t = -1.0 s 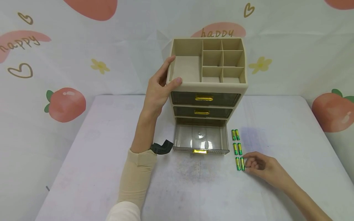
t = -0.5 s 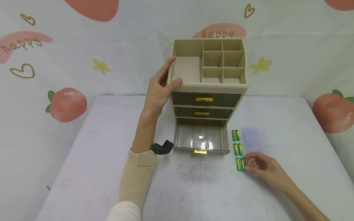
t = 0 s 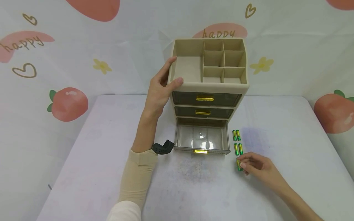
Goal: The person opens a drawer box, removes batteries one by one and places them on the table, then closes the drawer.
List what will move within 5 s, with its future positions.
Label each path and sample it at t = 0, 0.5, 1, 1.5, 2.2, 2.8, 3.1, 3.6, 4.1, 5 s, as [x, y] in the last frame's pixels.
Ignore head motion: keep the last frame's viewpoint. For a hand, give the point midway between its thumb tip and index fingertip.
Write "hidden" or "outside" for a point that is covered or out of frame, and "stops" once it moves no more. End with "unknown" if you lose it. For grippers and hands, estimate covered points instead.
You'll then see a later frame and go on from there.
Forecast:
translucent drawer with gold handle: [202, 141] [202, 141] [202, 141] [202, 141] [202, 141] [202, 138] [202, 136] [201, 131] [201, 127] [201, 123]
right hand: [240, 164] [226, 164] [214, 161] [206, 160] [201, 158] [201, 153] [200, 150] [200, 143] [200, 138] [200, 128]

